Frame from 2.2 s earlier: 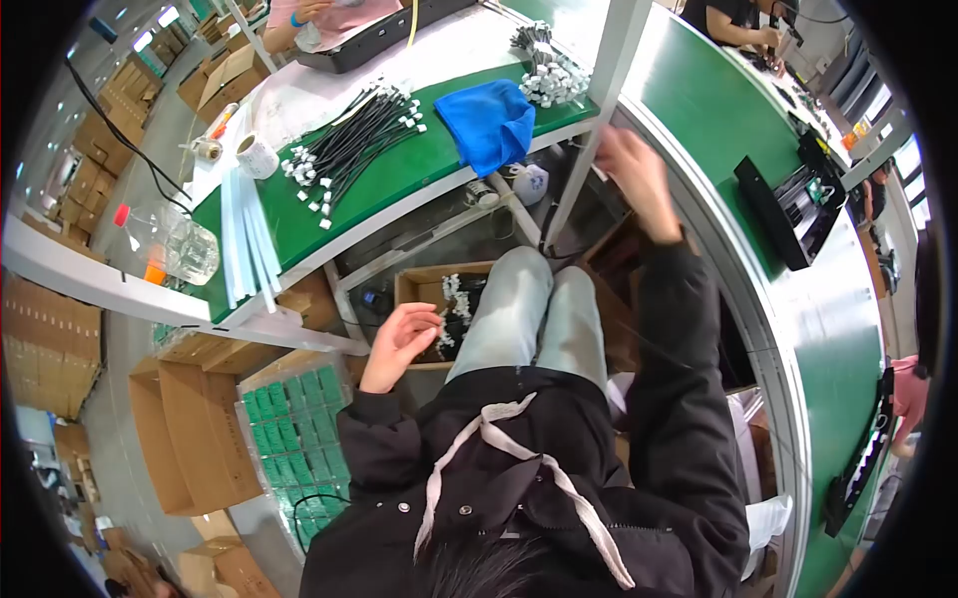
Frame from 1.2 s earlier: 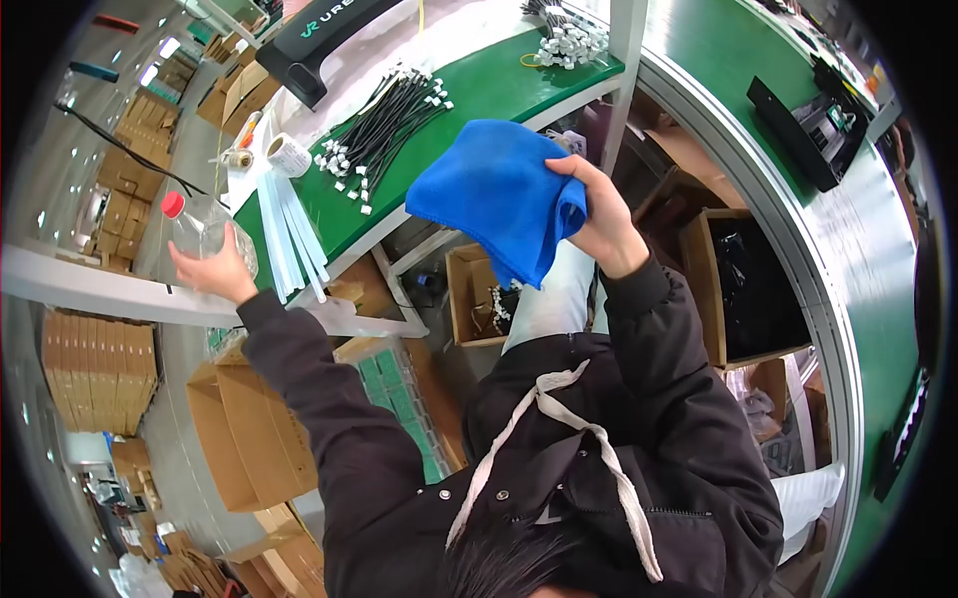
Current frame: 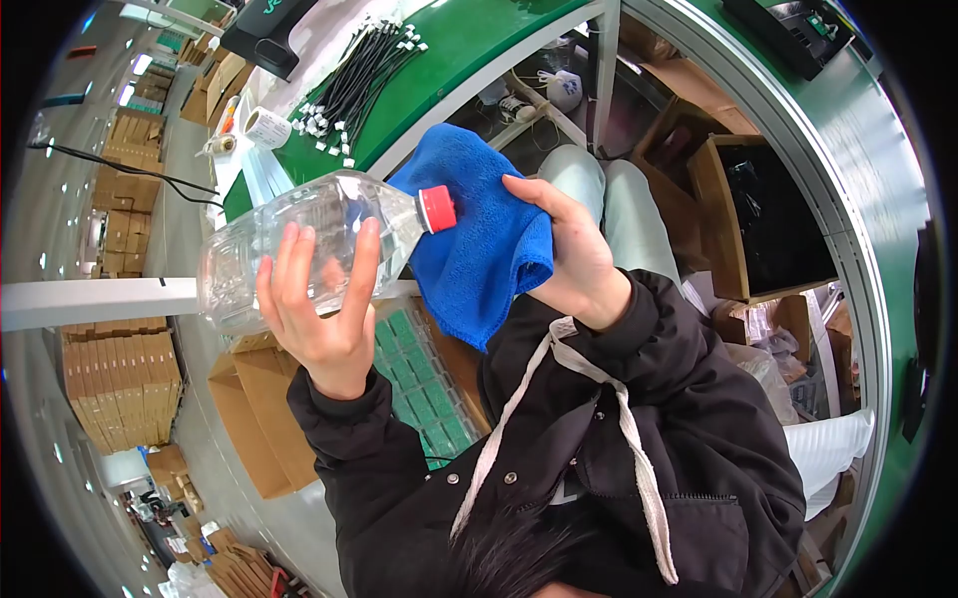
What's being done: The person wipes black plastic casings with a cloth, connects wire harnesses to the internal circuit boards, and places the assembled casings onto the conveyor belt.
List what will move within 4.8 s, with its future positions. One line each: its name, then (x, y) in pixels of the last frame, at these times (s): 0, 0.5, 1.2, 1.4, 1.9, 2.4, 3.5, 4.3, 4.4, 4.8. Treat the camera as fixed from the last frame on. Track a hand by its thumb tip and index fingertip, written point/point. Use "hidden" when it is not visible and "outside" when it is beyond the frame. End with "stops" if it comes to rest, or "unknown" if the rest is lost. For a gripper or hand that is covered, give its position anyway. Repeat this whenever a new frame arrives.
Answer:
blue cloth: (476, 236) (483, 230) (452, 268) (440, 260) (572, 153) (827, 216) hidden hidden (877, 238) (726, 193)
clear plastic bottle with red cap: (314, 250) (331, 261) (300, 273) (279, 277) (203, 230) (193, 244) (210, 240) stops
black plastic casing with green circuit board: hidden hidden hidden hidden hidden hidden hidden (798, 91) (650, 193) (575, 228)
left hand: (327, 277)/(372, 224) (354, 300)/(399, 254) (317, 296)/(284, 261) (301, 296)/(229, 270) (206, 211)/(160, 245) (208, 215)/(170, 260) (214, 225)/(181, 235) (318, 193)/(272, 143) (311, 231)/(258, 164) (419, 254)/(394, 235)
right hand: (515, 177)/(454, 183) (518, 177)/(459, 181) (500, 214)/(436, 226) (519, 209)/(456, 215) (654, 146)/(610, 124) (870, 224)/(876, 191) unknown

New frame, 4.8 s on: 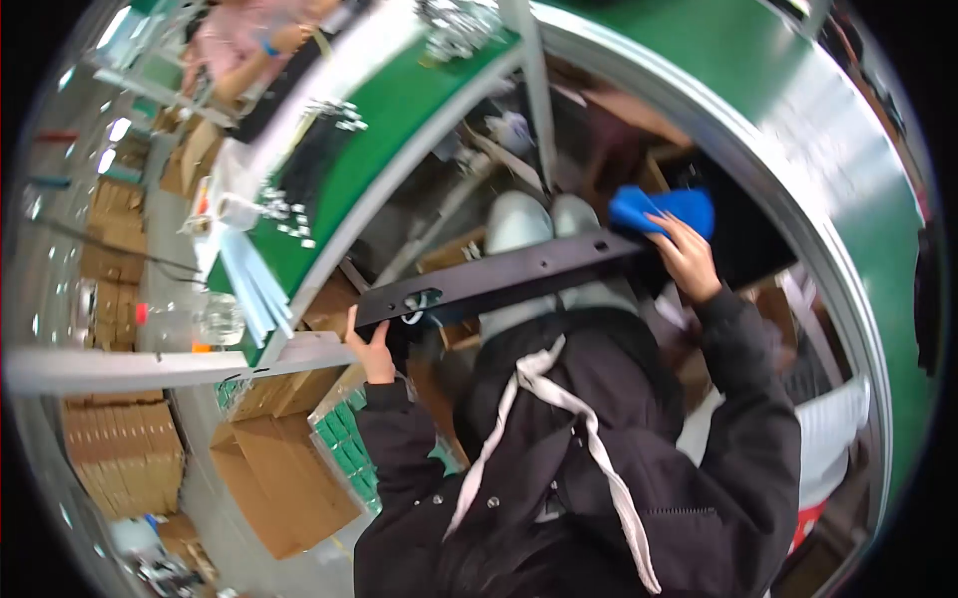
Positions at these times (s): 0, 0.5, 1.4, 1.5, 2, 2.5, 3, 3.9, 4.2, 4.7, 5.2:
blue cloth: (662, 211) (569, 275) (430, 337) (432, 339) (656, 202) (384, 89) stops
black plastic casing with green circuit board: (506, 280) (546, 286) (540, 287) (539, 290) (499, 268) (495, 283) (472, 278) stops
black wire harness with white connectors: hidden hidden hidden hidden hidden hidden hidden (320, 157) (323, 173) (331, 211) (306, 217)
left hand: (383, 318)/(359, 303) (387, 345)/(365, 329) (415, 347)/(404, 331) (401, 349)/(409, 333) (406, 317)/(399, 301) (397, 320)/(401, 314) (397, 328)/(384, 315) (309, 272)/(304, 259) (292, 269)/(298, 256) (302, 263)/(310, 247) (303, 243)/(291, 237)
right hand: (666, 244)/(655, 233) (547, 322)/(534, 291) (414, 396)/(403, 379) (430, 392)/(419, 383) (699, 204)/(691, 181) (413, 56)/(415, 50) (365, 123)/(363, 117) (332, 117)/(351, 131) (341, 138)/(365, 148) (369, 188)/(403, 200) (362, 202)/(393, 228)

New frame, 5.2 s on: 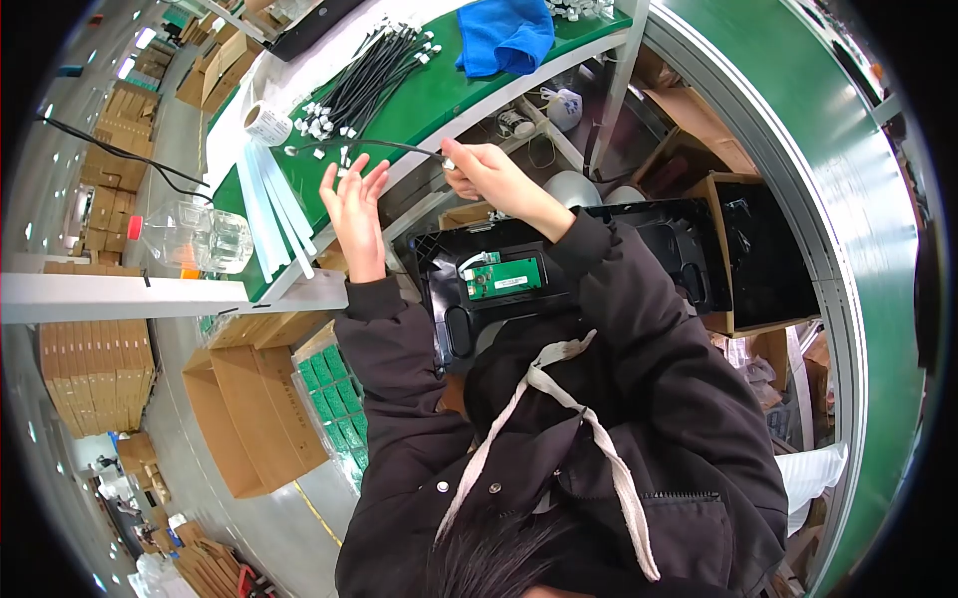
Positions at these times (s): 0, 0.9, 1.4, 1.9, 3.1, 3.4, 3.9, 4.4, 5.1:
black plastic casing with green circuit board: (563, 269) (563, 269) (560, 261) (570, 259) (580, 258) stops
black wire harness with white connectors: (371, 142) (413, 311) (401, 294) (419, 288) (421, 305) (420, 299) stops
left hand: (351, 172)/(334, 162) (430, 302)/(442, 304) (437, 287)/(415, 260) (440, 294)/(411, 250) (447, 292)/(420, 263) stops
right hand: (445, 140)/(473, 179) (484, 309)/(478, 291) (474, 306)/(468, 295) (465, 306)/(462, 297) (473, 309)/(475, 300) (472, 307)/(471, 299) (473, 310)/(473, 300) stops

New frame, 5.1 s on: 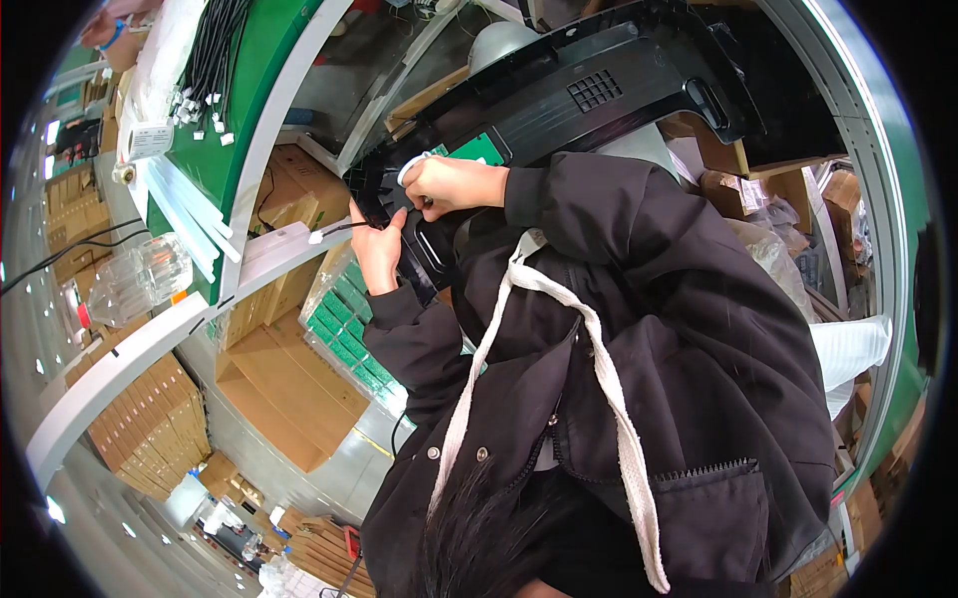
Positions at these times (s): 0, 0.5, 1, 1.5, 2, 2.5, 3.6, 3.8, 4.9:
black plastic casing with green circuit board: (536, 108) (535, 107) (536, 107) (534, 107) (534, 109) (536, 108) (540, 132) (565, 110) hidden
left hand: (402, 209)/(361, 186) (406, 212)/(363, 188) (410, 224)/(373, 191) (411, 219)/(375, 190) (405, 203)/(366, 186) (408, 219)/(373, 192) (389, 195)/(369, 174) (384, 190)/(340, 157) (463, 189)/(444, 146)
right hand: (433, 217)/(428, 204) (432, 216)/(430, 204) (435, 215)/(434, 201) (433, 212)/(431, 201) (430, 210)/(427, 203) (434, 213)/(433, 199) (663, 79)/(669, 64) (728, 95)/(737, 85) unknown

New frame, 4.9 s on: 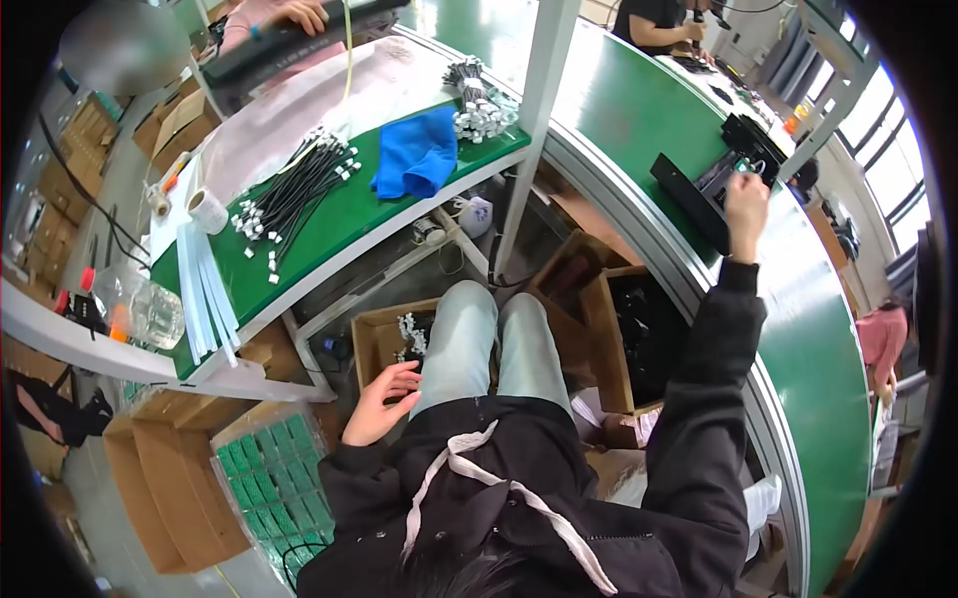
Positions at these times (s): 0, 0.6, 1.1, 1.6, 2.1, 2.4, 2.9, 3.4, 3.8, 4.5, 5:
blue cloth: (415, 152) (418, 154) (404, 345) (417, 370) (417, 351) (421, 331) (398, 333) stops
black plastic casing with green circuit board: (718, 182) (710, 149) stops
left hand: (419, 397)/(415, 366) (389, 423)/(388, 396) (369, 372)/(378, 343) (391, 375)/(408, 363) (400, 354)/(419, 341) (405, 330)/(423, 317) (384, 339)/(399, 329) (388, 343)/(396, 332) (378, 343)/(389, 334) stops
right hand: (736, 170)/(740, 176) (425, 124)/(416, 125) (422, 324)/(410, 306) (423, 340)/(419, 336) (430, 327)/(422, 329) (425, 300)/(420, 309) (402, 309)/(394, 312) stops

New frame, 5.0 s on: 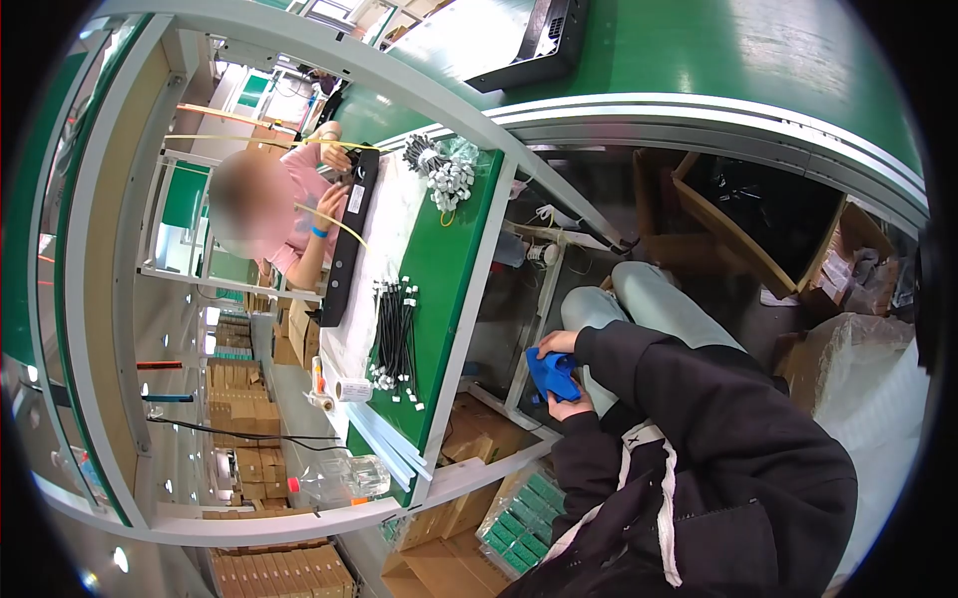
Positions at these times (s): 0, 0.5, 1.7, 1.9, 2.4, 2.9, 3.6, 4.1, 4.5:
right hand: (536, 358)/(535, 357) (535, 356)/(533, 356) (536, 358)/(532, 353) (536, 358)/(532, 355) (535, 358)/(532, 355) (566, 231)/(544, 151) unknown

